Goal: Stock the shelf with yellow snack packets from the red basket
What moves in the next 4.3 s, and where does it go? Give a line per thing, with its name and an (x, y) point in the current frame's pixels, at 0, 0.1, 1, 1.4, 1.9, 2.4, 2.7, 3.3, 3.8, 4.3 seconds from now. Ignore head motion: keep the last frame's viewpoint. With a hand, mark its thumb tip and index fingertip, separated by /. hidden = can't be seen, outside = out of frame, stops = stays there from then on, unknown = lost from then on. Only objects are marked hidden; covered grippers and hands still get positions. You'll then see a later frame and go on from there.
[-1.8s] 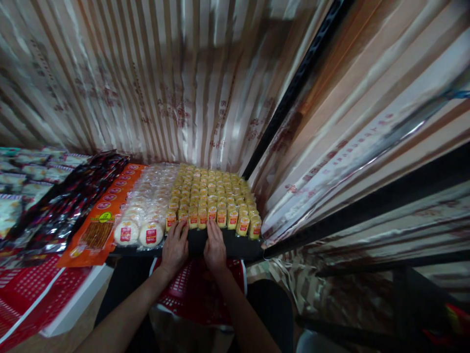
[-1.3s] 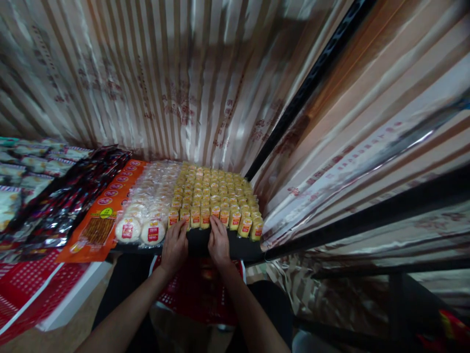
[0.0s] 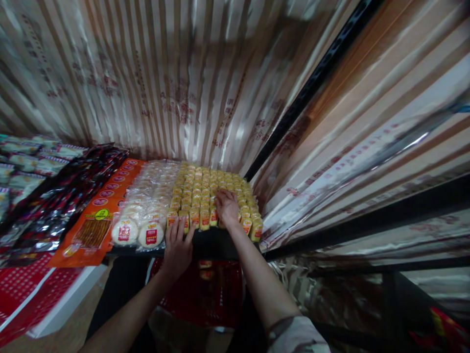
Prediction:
yellow snack packet with red label: (256, 230) (256, 230) (256, 230) (256, 230) (256, 230) (256, 230) (256, 230) (256, 230) (256, 230) (245, 228)
left hand: (188, 240)/(194, 225) (191, 239)/(198, 224) (209, 240)/(215, 229) (197, 242)/(202, 228) (188, 242)/(188, 226) (185, 240)/(180, 223) (185, 240)/(182, 223) (186, 239)/(182, 221) (189, 240)/(182, 223) (191, 240)/(184, 222)
right hand: (218, 198)/(215, 194) (218, 197)/(214, 195) (213, 202)/(209, 199) (212, 220)/(212, 205) (208, 229)/(209, 213) (192, 235)/(187, 219) (187, 214)/(187, 200) (177, 194)/(185, 184) (227, 199)/(234, 191) (256, 223)/(259, 211)

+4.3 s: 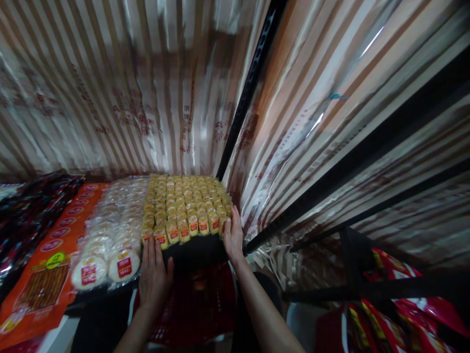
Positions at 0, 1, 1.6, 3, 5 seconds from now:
yellow snack packet with red label: (224, 227) (233, 225) (234, 223) (226, 218) (226, 218)
left hand: (171, 256)/(158, 239) (172, 254)/(163, 238) (210, 247)/(219, 232) (193, 235)/(196, 222) (192, 235)/(196, 222)
right hand: (231, 219)/(232, 207) (232, 227)/(238, 215) (238, 224)/(240, 215) (196, 192)/(201, 185) unknown

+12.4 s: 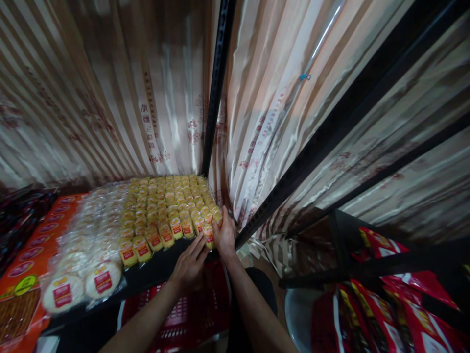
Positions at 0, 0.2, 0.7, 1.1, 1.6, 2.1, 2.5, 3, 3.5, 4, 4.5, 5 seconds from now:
yellow snack packet with red label: (217, 218) (217, 218) (217, 218) (216, 217) (217, 228) (217, 228) (217, 228) (216, 214) (217, 217) stops
right hand: (216, 221)/(224, 206) (216, 222)/(222, 208) (216, 224)/(220, 210) (217, 221)/(221, 209) (212, 202)/(215, 199) (207, 198)/(212, 199) (208, 196)/(213, 197) (217, 212)/(216, 203) (214, 226)/(215, 215) (215, 221)/(220, 208) (217, 221)/(221, 209) (218, 224)/(222, 210)

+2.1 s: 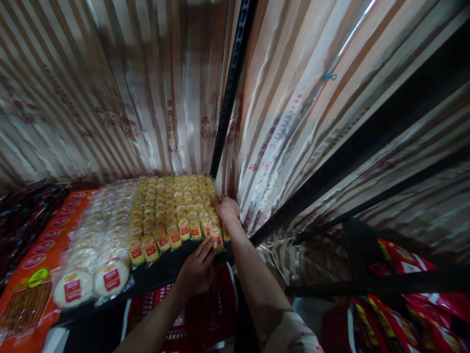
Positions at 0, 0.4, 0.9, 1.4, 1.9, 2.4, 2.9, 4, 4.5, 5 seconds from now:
yellow snack packet with red label: (225, 231) (225, 231) (224, 217) (225, 220) (224, 219) (225, 221) (225, 221) (227, 222) (229, 227) (229, 227)
yellow snack packet with red label: (216, 239) (216, 239) (217, 239) (215, 238) (216, 238) (216, 238) (216, 238) (216, 239) (210, 235) (209, 232)
right hand: (215, 200)/(220, 201) (216, 198)/(221, 199) (226, 215)/(225, 206) (222, 230)/(224, 218) (223, 225)/(228, 210) (225, 224)/(229, 212) (227, 227)/(230, 213) (225, 222)/(233, 211) (212, 240)/(212, 224) (211, 234)/(214, 219)

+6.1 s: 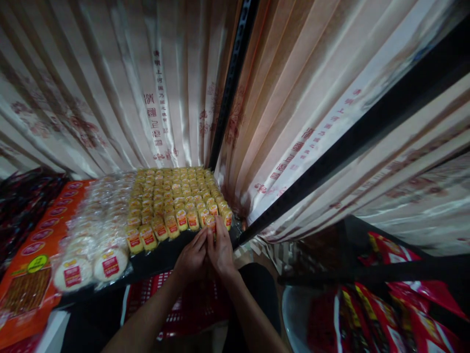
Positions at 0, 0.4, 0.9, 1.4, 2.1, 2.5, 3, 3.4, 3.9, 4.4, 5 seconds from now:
left hand: (211, 257)/(215, 237) (205, 251)/(212, 240) (203, 247)/(209, 232) (204, 247)/(208, 232) (202, 249)/(207, 234) (204, 279)/(211, 265) (185, 298)/(198, 291) (209, 284)/(218, 279) (210, 247)/(215, 236) stops
right hand: (211, 232)/(215, 216) (214, 243)/(214, 229) (211, 236)/(210, 223) (210, 237)/(208, 224) (213, 236)/(210, 223) (213, 259)/(208, 250) (218, 253)/(214, 248) (224, 221)/(231, 207) (219, 220)/(228, 207) (218, 222)/(225, 210) (220, 227)/(218, 216)

